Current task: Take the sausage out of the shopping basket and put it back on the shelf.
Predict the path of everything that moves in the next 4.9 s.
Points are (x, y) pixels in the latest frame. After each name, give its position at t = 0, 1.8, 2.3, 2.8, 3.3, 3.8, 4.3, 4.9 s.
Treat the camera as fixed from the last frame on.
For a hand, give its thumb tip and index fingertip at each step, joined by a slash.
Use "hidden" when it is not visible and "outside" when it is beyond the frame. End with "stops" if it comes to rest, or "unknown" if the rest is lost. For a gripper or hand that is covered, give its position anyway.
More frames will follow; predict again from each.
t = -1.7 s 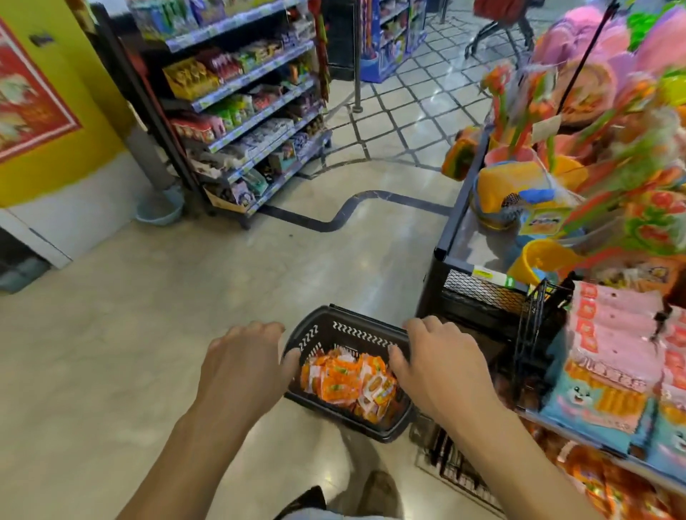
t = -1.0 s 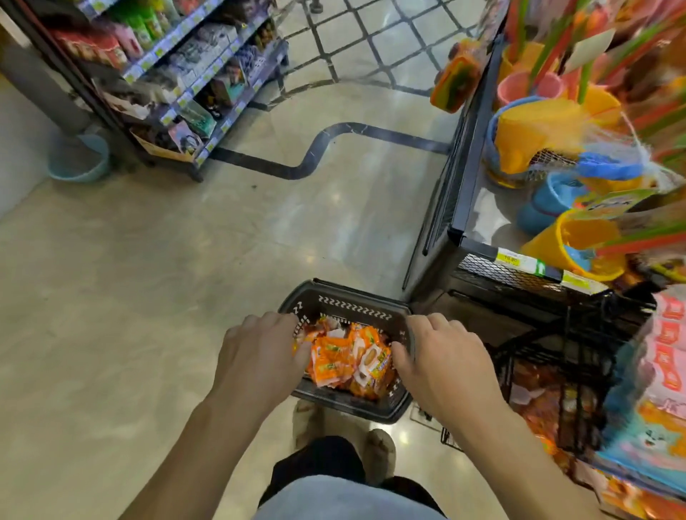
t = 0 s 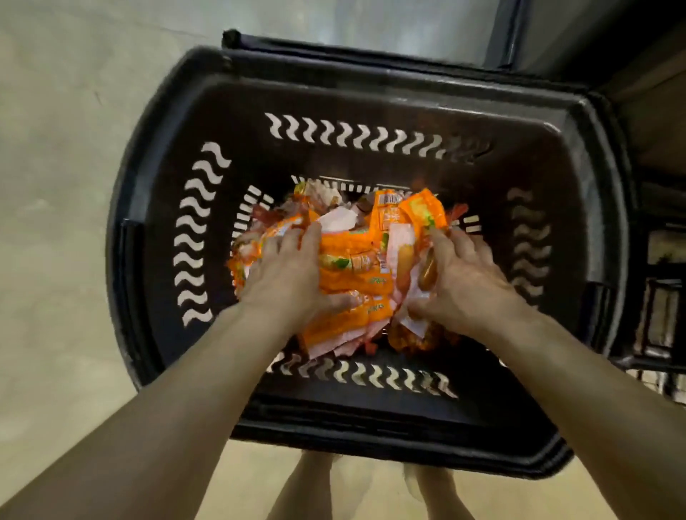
orange mesh bag of sausages: (334, 287) hidden hidden hidden outside outside outside outside
orange mesh bag of sausages: (416, 292) hidden hidden hidden hidden outside outside outside

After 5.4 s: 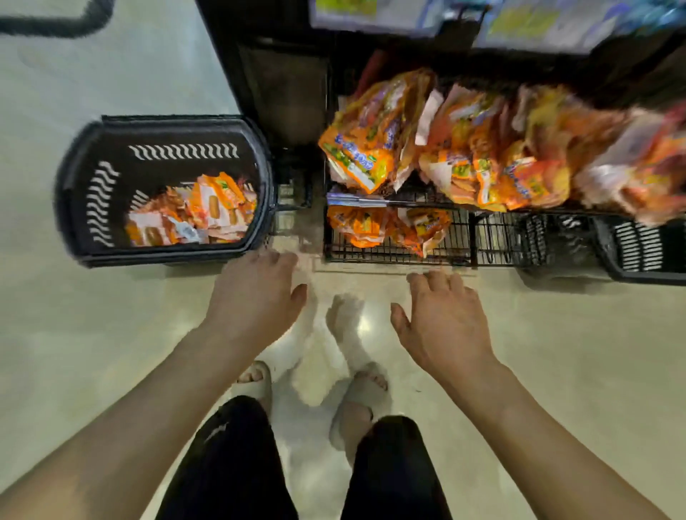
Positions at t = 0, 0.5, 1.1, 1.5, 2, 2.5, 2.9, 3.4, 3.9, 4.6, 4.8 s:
orange mesh bag of sausages: (161, 226) (161, 226) (161, 226) (161, 226) (161, 226) (161, 226) (161, 226) (161, 227) (167, 225) (149, 215) (135, 202)
orange mesh bag of sausages: (222, 206) (222, 206) (222, 206) (222, 206) (222, 206) (222, 206) (222, 206) (216, 203) (218, 202) (212, 204) (204, 200)
right hand: (392, 303)/(412, 278) (418, 294)/(508, 192) unknown

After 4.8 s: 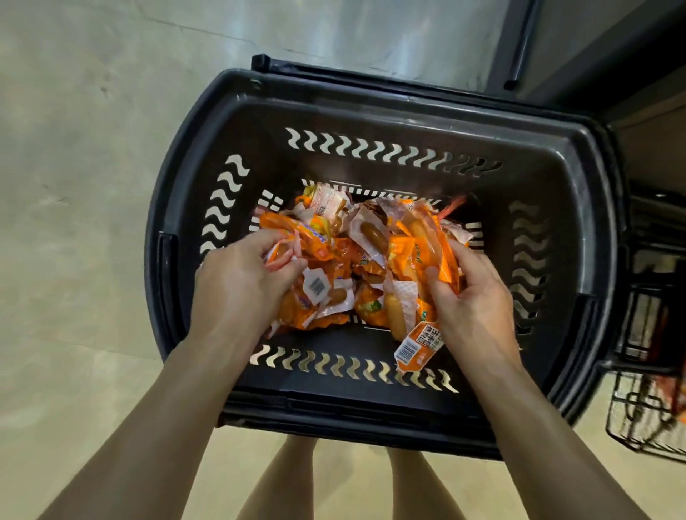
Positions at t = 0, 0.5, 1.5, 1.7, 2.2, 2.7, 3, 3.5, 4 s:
orange mesh bag of sausages: (300, 270) (233, 301) hidden hidden hidden hidden hidden hidden hidden
orange mesh bag of sausages: (418, 273) (483, 299) hidden hidden hidden hidden hidden hidden hidden
left hand: (301, 252)/(291, 233) (223, 256)/(194, 216) unknown
right hand: (432, 264)/(443, 232) (544, 273)/(575, 218) unknown

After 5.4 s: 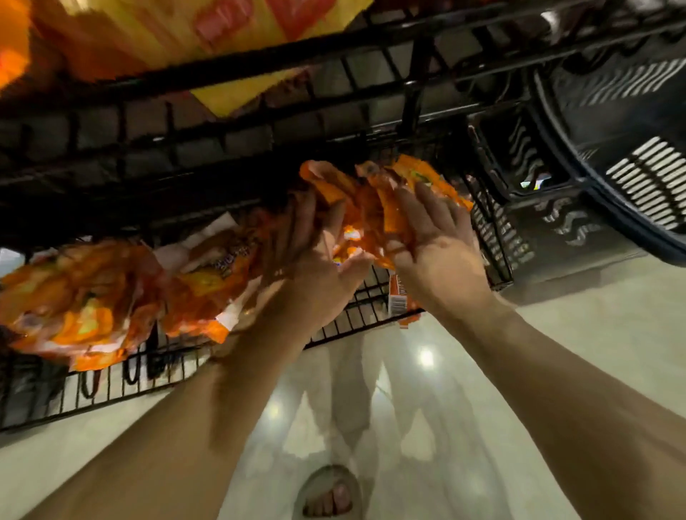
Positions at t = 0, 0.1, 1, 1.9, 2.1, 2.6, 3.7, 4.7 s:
orange mesh bag of sausages: (327, 220) (328, 217) (318, 244) (318, 244) hidden hidden hidden hidden
orange mesh bag of sausages: (413, 214) (414, 214) (425, 233) stops

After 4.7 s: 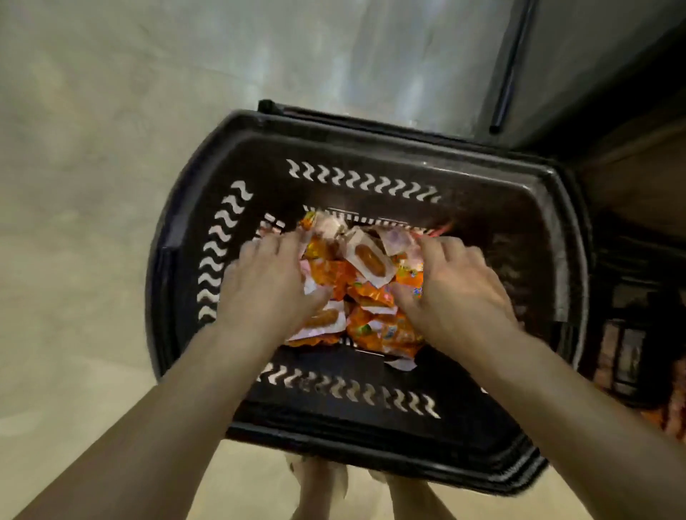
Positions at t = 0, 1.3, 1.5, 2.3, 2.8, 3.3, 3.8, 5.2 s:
orange mesh bag of sausages: (316, 300) (305, 311) (303, 319) hidden hidden hidden hidden outside
orange mesh bag of sausages: (386, 281) (385, 287) (399, 299) hidden hidden hidden hidden hidden
left hand: (333, 284)/(296, 226) (310, 314)/(294, 288) (305, 319)/(295, 297) unknown
right hand: (389, 278)/(420, 229) (401, 259)/(405, 238) (410, 275)/(405, 250) unknown

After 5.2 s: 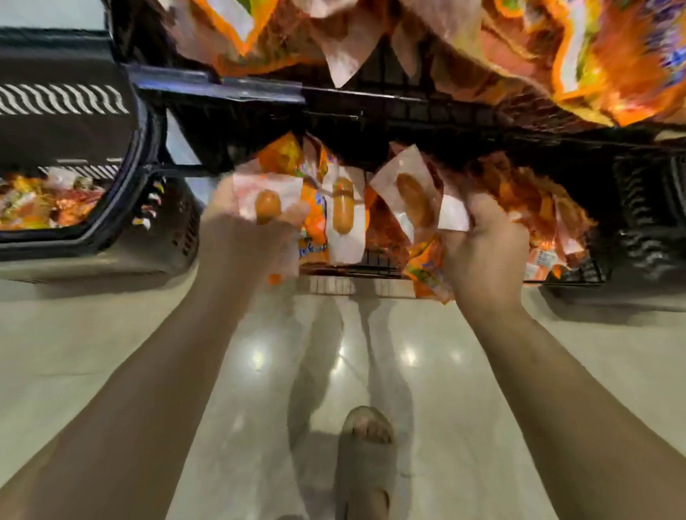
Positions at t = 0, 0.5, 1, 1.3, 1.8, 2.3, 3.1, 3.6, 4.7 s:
orange mesh bag of sausages: (300, 209) (293, 209) (286, 209) (286, 209) (286, 209) hidden hidden hidden hidden

